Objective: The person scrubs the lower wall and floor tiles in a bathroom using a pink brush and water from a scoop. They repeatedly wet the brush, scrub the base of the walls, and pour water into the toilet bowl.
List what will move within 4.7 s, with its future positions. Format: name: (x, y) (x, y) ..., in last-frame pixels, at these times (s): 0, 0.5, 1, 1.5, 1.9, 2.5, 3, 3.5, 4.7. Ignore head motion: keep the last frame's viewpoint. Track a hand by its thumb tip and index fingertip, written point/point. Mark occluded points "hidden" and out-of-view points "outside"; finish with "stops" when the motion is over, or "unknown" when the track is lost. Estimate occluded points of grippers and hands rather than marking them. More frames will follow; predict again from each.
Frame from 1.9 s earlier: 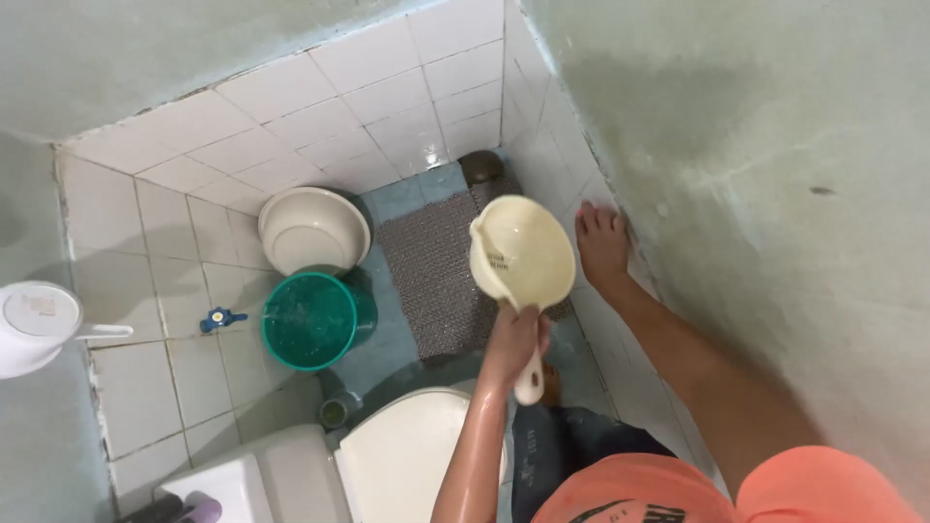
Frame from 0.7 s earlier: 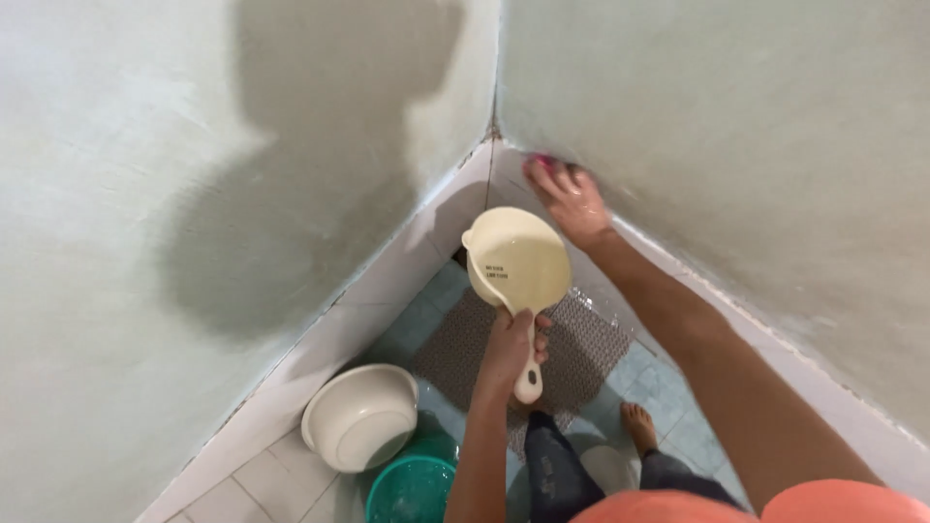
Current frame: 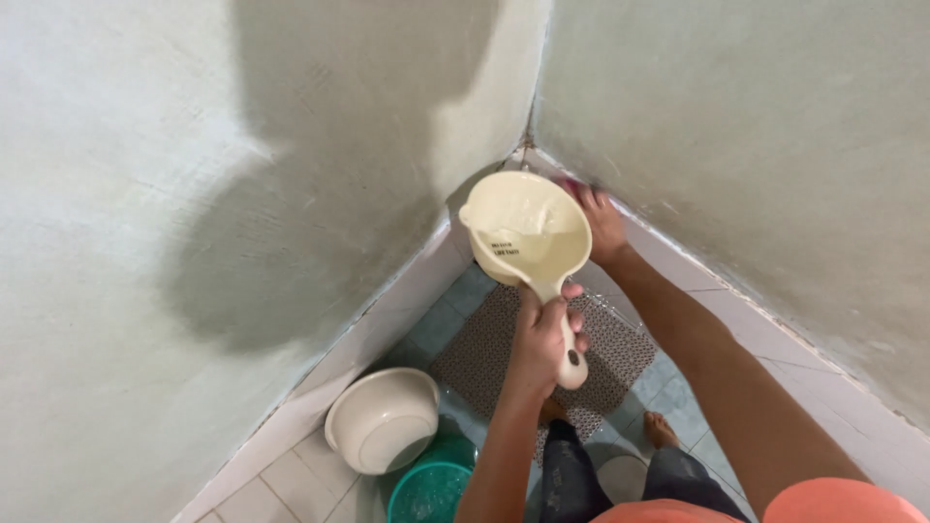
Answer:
cream plastic water scoop: (527, 235) (412, 341) (420, 363) (444, 330) (466, 326) (480, 310) (496, 284) (521, 325) (483, 282)
pink scrub brush: (571, 187) (500, 184) (490, 175) (596, 175) (572, 165) (569, 188) (493, 294) (536, 308) (338, 321)
left hand: (559, 298)/(559, 272) (437, 419)/(443, 405) (435, 427)/(441, 410) (457, 393)/(462, 373) (477, 389)/(473, 357) (504, 370)/(518, 371) (534, 342)/(536, 336) (524, 315)/(525, 298) (320, 327)/(329, 355)
right hand: (564, 204)/(555, 192) (505, 170)/(496, 180) (495, 161)/(487, 176) (618, 203)/(580, 176) (587, 179)/(552, 161) (569, 201)/(567, 175) (554, 255)/(576, 236) (543, 359)/(567, 381) (520, 321)/(494, 312)

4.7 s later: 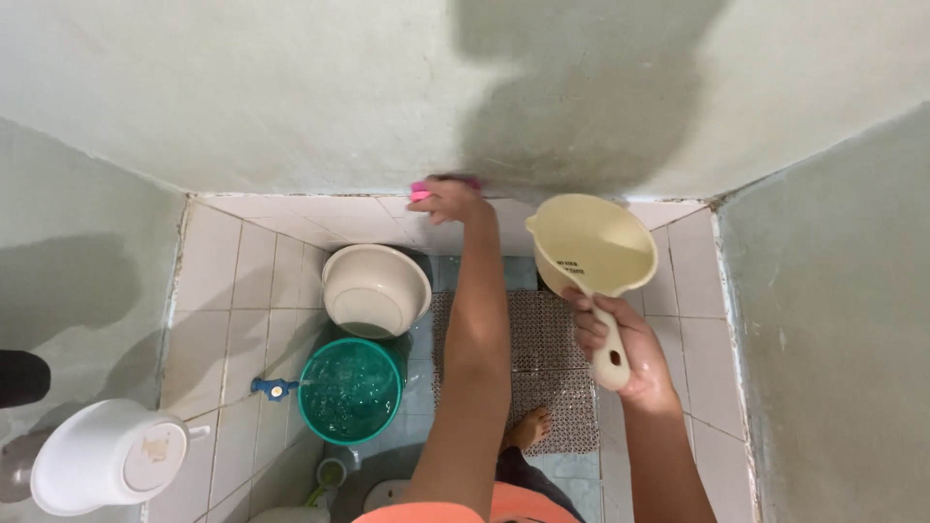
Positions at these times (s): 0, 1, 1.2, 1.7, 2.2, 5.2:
cream plastic water scoop: (593, 254) (669, 318) (657, 258) (669, 281) (688, 313) (452, 275)
pink scrub brush: (440, 187) (525, 194) (512, 196) (477, 200) (490, 207) (257, 210)
left hand: (428, 177)/(407, 203) (495, 204)/(505, 209) (501, 191)/(475, 217) (479, 198)/(460, 208) (496, 200)/(475, 200) (263, 205)/(250, 222)
right hand: (593, 303)/(574, 282) (635, 370)/(624, 367) (613, 336)/(600, 333) (646, 349)/(625, 348) (660, 376)/(644, 375) (472, 366)/(466, 336)

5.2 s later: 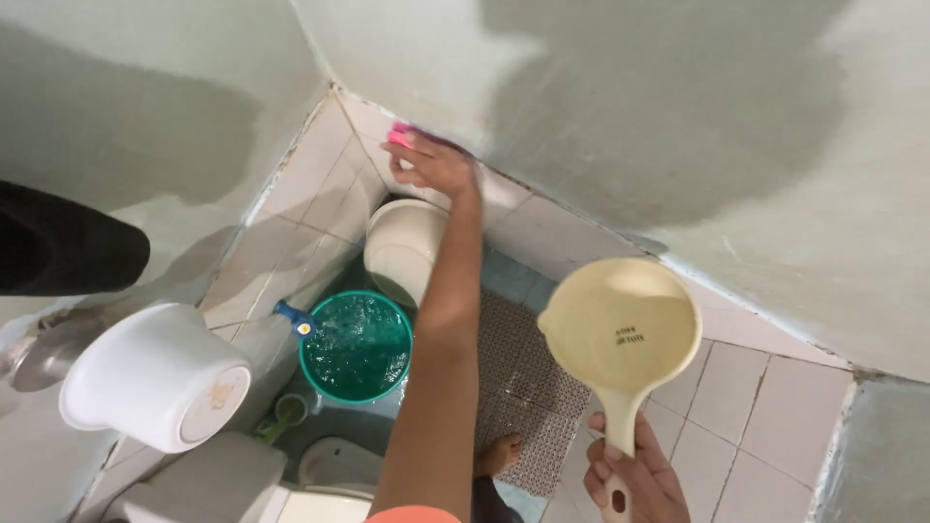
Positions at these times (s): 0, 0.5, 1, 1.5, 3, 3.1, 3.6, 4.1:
cream plastic water scoop: (620, 334) (718, 365) (717, 380) (837, 463) (628, 387) (549, 368) (365, 324) (407, 331)
pink scrub brush: (405, 138) (465, 161) (525, 193) (623, 249) (653, 291) (628, 278) (419, 305) (377, 313)
left hand: (419, 137)/(388, 145) (482, 168)/(453, 166) (542, 189)/(498, 195) (634, 243)/(593, 239) (669, 310)/(654, 288) (630, 292)/(620, 275) (429, 309)/(411, 290) (394, 319)/(370, 302)
right hand: (611, 447)/(608, 407) (701, 494)/(693, 445) (678, 488)/(676, 451) outside (605, 434)/(614, 412) (537, 417)/(546, 398) (369, 369)/(379, 346) (423, 371)/(426, 360)

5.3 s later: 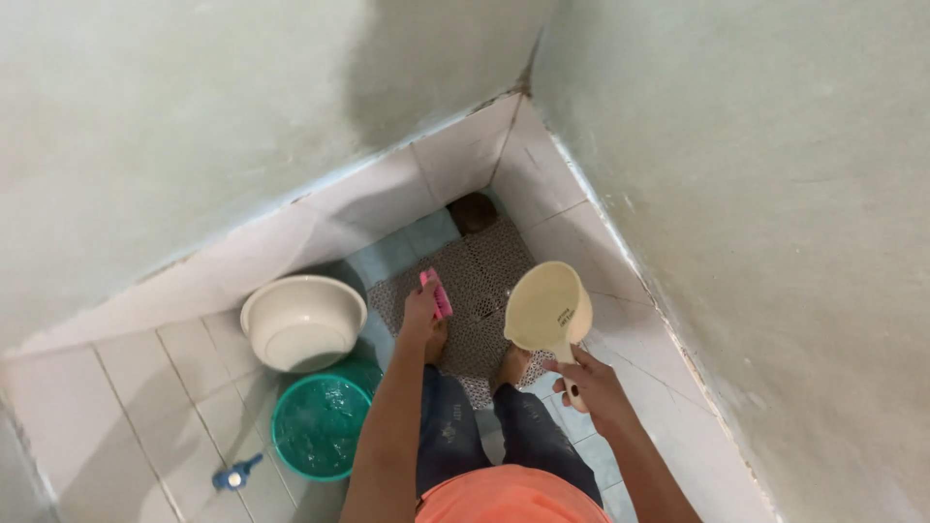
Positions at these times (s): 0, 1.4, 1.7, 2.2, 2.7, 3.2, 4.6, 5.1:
cream plastic water scoop: (549, 311) (516, 287) (523, 271) (542, 302) (550, 302) (557, 261) (620, 486) outside
pink scrub brush: (436, 293) (518, 150) (519, 131) (555, 199) (536, 187) (536, 169) (626, 331) (675, 383)
left hand: (431, 276)/(424, 291) (515, 129)/(515, 126) (510, 118)/(515, 129) (537, 152)/(542, 170) (529, 164)/(542, 177) (524, 143)/(533, 149) (616, 302)/(609, 307) (651, 349)/(674, 370)
right hand: (557, 365)/(559, 344) (514, 357)/(520, 341) (516, 344)/(522, 324) (527, 372)/(528, 353) (516, 375)/(533, 357) (527, 354)/(533, 323) outside outside

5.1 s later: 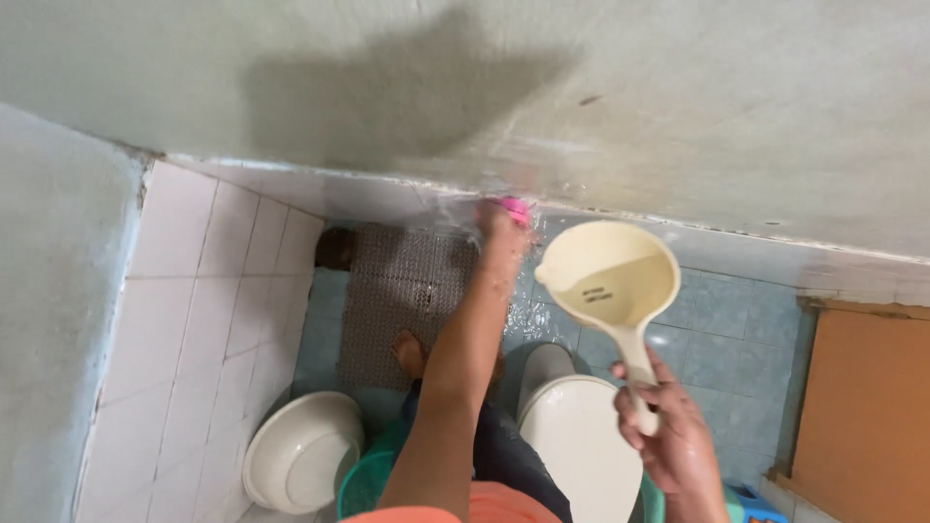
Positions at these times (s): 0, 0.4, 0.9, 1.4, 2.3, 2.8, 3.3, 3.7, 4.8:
cream plastic water scoop: (609, 280) (659, 320) (696, 293) (722, 386) (616, 402) (478, 465) (393, 522) (409, 510) (608, 333)
pink scrub brush: (511, 211) (507, 212) (577, 238) (643, 257) (577, 290) (523, 378) (491, 502) (487, 509) hidden
left hand: (470, 210)/(500, 204) (489, 212)/(485, 210) (564, 222)/(577, 227) (641, 232)/(643, 239) (603, 298)/(588, 281) (552, 386)/(533, 372) (511, 521)/(495, 503) outside/(488, 510) (616, 237)/(643, 235)
right hand: (637, 393)/(624, 351) (671, 408)/(659, 368) (674, 396)/(678, 356) (723, 441)/(715, 421) (552, 444)/(558, 430) (433, 468)/(435, 460) (390, 495)/(385, 491) (401, 489)/(399, 483) (525, 374)/(544, 370)

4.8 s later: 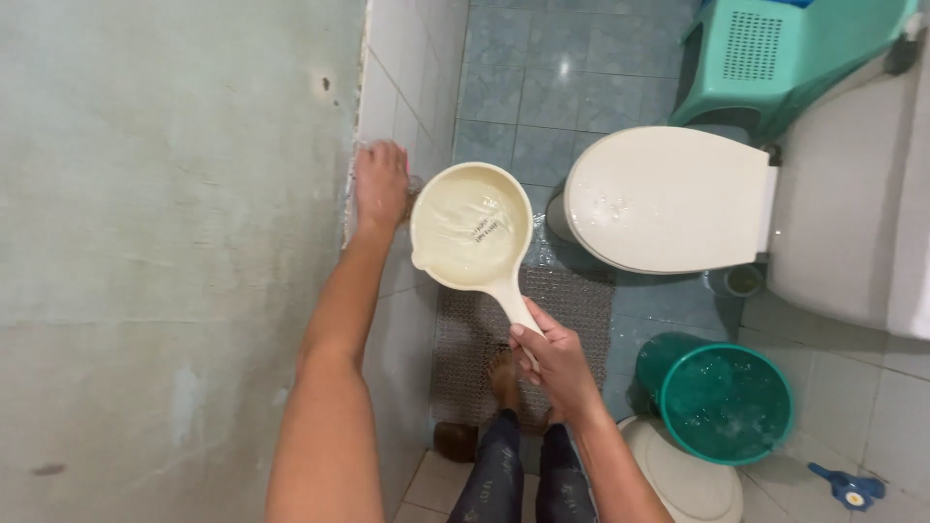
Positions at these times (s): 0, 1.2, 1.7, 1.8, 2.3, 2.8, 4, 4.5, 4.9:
cream plastic water scoop: (472, 232) (483, 169) (494, 188) (485, 192) (414, 194) (514, 174) (595, 77) (634, 20) outside
pink scrub brush: hidden (374, 109) (367, 166) (371, 235) (421, 214) (466, 195) (517, 120) (556, 146) (568, 120)
left hand: (404, 188)/(400, 160) (391, 136)/(387, 122) (393, 189)/(387, 176) (390, 236)/(386, 227) (404, 157)/(395, 143) (471, 201)/(465, 191) (519, 100)/(530, 124) (555, 98)/(564, 118) (569, 81)/(577, 100)
right hand: (516, 329)/(519, 296) (503, 277)/(517, 243) (515, 294)/(529, 262) (508, 295)/(523, 261) (466, 298)/(474, 260) (531, 276)/(545, 245) (601, 172)/(615, 164) (655, 110)/(656, 101) (672, 79)/(675, 70)

